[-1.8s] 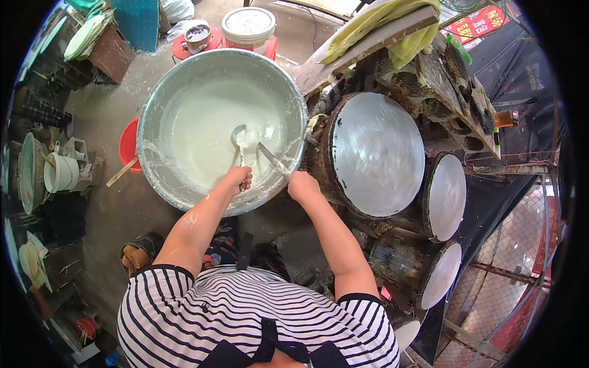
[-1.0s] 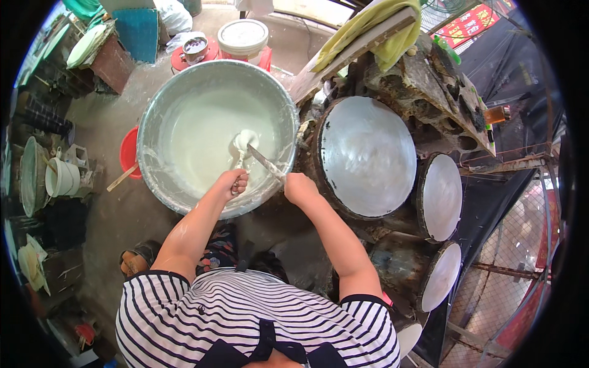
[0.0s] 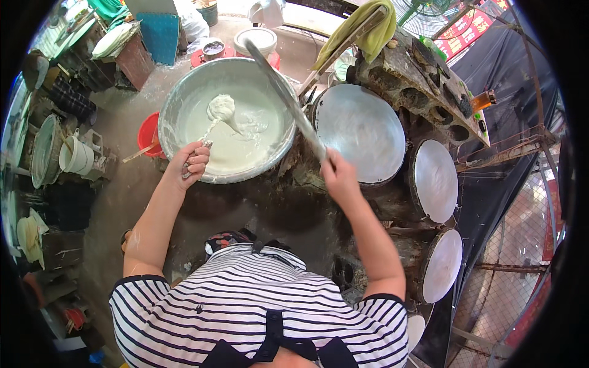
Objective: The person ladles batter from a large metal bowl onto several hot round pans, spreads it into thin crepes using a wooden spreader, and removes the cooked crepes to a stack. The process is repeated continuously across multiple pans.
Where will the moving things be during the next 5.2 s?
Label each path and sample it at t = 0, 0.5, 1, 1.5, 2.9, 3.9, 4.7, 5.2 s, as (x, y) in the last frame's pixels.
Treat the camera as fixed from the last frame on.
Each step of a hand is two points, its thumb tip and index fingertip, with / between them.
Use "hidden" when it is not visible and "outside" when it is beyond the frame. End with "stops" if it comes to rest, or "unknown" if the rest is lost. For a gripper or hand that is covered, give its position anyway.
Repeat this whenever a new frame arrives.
long-handled metal ladle: (210, 129) (202, 106) (425, 176) (463, 288) (458, 259) (461, 243) (459, 237) (461, 235)
long flat spreader with wooden handle: (293, 106) (277, 131) (452, 206) (428, 309) (437, 289) (441, 269) stops
left hand: (200, 142)/(197, 150) (194, 126)/(191, 135) (401, 180)/(399, 185) (458, 285)/(457, 283) (442, 259)/(448, 254) (445, 251)/(442, 251) stops
right hand: (325, 162)/(322, 152) (293, 177)/(290, 171) (419, 235)/(422, 230) (413, 309)/(411, 308) (420, 288)/(421, 288) (426, 272)/(426, 273) (430, 279)/(433, 275) (429, 286)/(432, 283)

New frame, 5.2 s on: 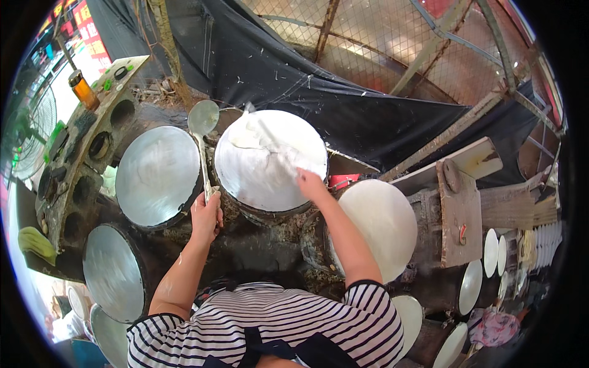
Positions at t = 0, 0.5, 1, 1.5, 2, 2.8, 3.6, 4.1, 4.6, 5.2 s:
long-handled metal ladle: (203, 156) (182, 164) (172, 173) (168, 190) (157, 199) (174, 205) (206, 213) (215, 205) (208, 190) (194, 175)
long flat spreader with wooden handle: (280, 150) (277, 153) (275, 150) (275, 167) (217, 182) (225, 200) (259, 217) (260, 212) (291, 200) (325, 146)
left hand: (218, 193)/(218, 198) (200, 200)/(201, 201) (191, 208)/(193, 210) (188, 224)/(191, 230) (172, 235)/(174, 238) (184, 239)/(184, 245) (213, 244)/(213, 252) (222, 238)/(222, 245) (211, 222)/(212, 228) (195, 210)/(194, 219)
right hand: (297, 179)/(296, 169) (308, 173)/(305, 164) (317, 160)/(310, 156) (317, 167)/(312, 162) (215, 198)/(210, 205) (224, 219)/(217, 228) (266, 234)/(259, 247) (273, 236)/(271, 246) (297, 228)/(298, 233) (317, 194)/(325, 184)

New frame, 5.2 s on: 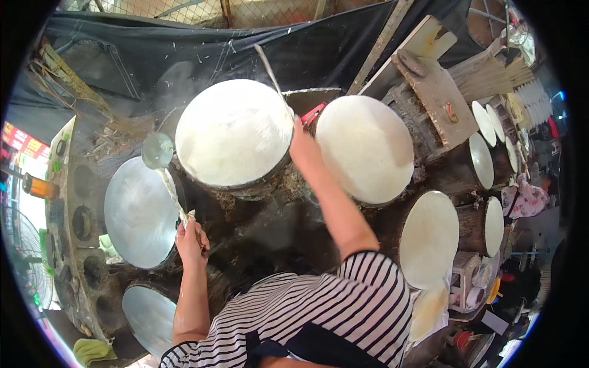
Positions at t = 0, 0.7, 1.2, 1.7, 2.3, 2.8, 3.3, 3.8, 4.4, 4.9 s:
long-handled metal ladle: (171, 187) (196, 173) (201, 166) (196, 156) (213, 151) (151, 169) outside outside (238, 367) outside
long flat spreader with wooden handle: (279, 90) (277, 119) (262, 121) (250, 126) (233, 160) (276, 120) (204, 168) (215, 366) (227, 362) outside
left hand: (190, 218)/(195, 227) (213, 205)/(216, 213) (217, 199)/(219, 210) (214, 187)/(214, 189) (222, 175)/(224, 178) (136, 206)/(143, 211) outside outside (245, 362)/(249, 360) outside
right hand: (295, 138)/(298, 125) (292, 153)/(293, 135) (282, 157)/(281, 141) (281, 152)/(274, 139) (234, 189)/(237, 175) (293, 157)/(290, 146) (246, 200)/(247, 186) (220, 354)/(218, 353) (226, 356)/(226, 351) outside

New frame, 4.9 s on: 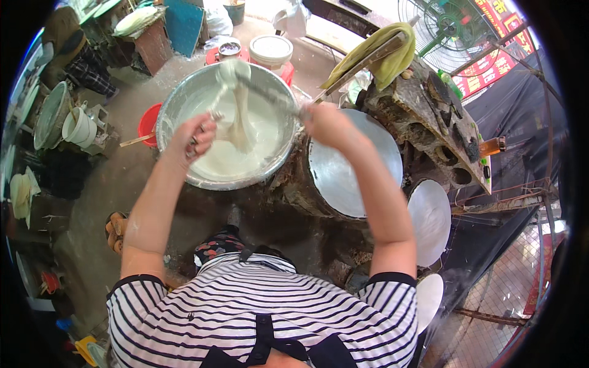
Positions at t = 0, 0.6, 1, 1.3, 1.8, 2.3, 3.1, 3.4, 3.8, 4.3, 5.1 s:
long-handled metal ladle: (219, 98) (216, 122) (265, 81) (238, 72) (211, 139) (205, 116) (229, 153) (268, 138) (433, 200) (442, 246) (438, 226)
long flat spreader with wooden handle: (276, 101) (307, 47) (347, 179) (326, 141) (278, 132) (259, 168) (308, 136) (405, 127) (424, 261) (419, 273) (426, 254)
left hand: (207, 115)/(210, 124) (198, 131)/(194, 142) (225, 99)/(221, 117) (214, 83)/(214, 98) (206, 148)/(205, 155) (189, 132)/(187, 143) (217, 165)/(213, 174) (243, 157)/(246, 168) (412, 203)/(412, 211) (430, 252)/(426, 251) (419, 233)/(426, 224)
right hand: (306, 120)/(304, 119) (363, 102)/(357, 83) (348, 207)/(346, 204) (328, 178)/(325, 174) (319, 168)/(310, 149) (281, 199)/(275, 196) (345, 155)/(346, 142) (419, 201)/(423, 189) (406, 270)/(403, 270) (404, 282)/(402, 280) (410, 263)/(412, 261)

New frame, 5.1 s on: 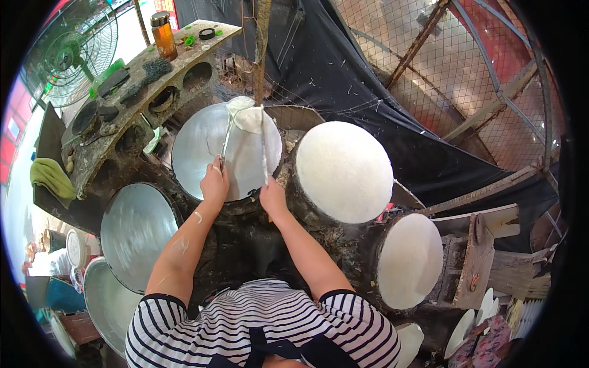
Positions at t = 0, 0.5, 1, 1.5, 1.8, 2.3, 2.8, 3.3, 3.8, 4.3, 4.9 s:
long-handled metal ladle: (226, 138) (197, 136) (181, 155) (172, 159) (164, 169) (163, 175) (155, 185) (148, 193) (142, 209) (144, 208) (144, 214)
long flat spreader with wooden handle: (264, 155) (248, 134) (254, 131) (226, 141) (239, 126) (228, 127) (220, 127) (217, 130) (206, 145) (219, 161) (192, 206)
left hand: (225, 171)/(218, 158) (214, 170)/(209, 165) (202, 186)/(203, 188) (192, 189)/(195, 192) (186, 197)/(187, 200) (187, 201)/(189, 207) (182, 210)/(184, 216) (175, 219)/(179, 224) (173, 233)/(178, 238) (168, 236)/(171, 241) (164, 249)/(161, 243)
right hand: (266, 184)/(267, 176) (258, 167)/(259, 158) (258, 159)/(258, 153) (242, 171)/(242, 164) (252, 148)/(252, 146) (249, 148)/(245, 143) (248, 141)/(242, 136) (250, 133)/(241, 131) (243, 132)/(235, 134) (246, 192)/(248, 190) (198, 223)/(196, 230)

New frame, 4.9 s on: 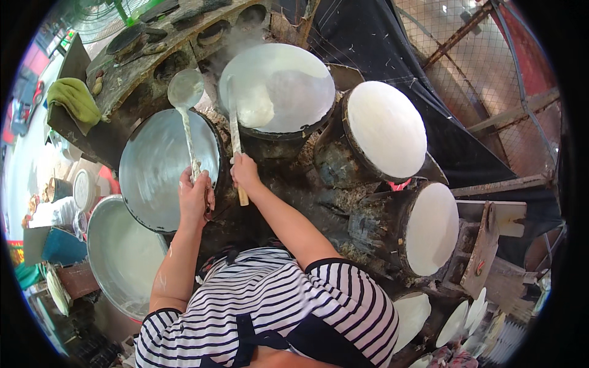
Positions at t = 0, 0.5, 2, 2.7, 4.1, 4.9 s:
long-handled metal ladle: (188, 132) (211, 126) (241, 108) (218, 105) (244, 101) (248, 98)
long flat spreader with wooden handle: (235, 136) (256, 145) (314, 108) (325, 77) (297, 90) (286, 136)
left hand: (205, 172)/(201, 167) (224, 167)/(220, 165) (252, 147)/(249, 151) (226, 142)/(223, 147) (250, 136)/(247, 140) (246, 124)/(240, 116)
right hand: (239, 154)/(234, 163) (260, 156)/(258, 169) (325, 136)/(328, 142) (326, 109)/(329, 99) (311, 130)/(312, 112) (286, 154)/(294, 140)

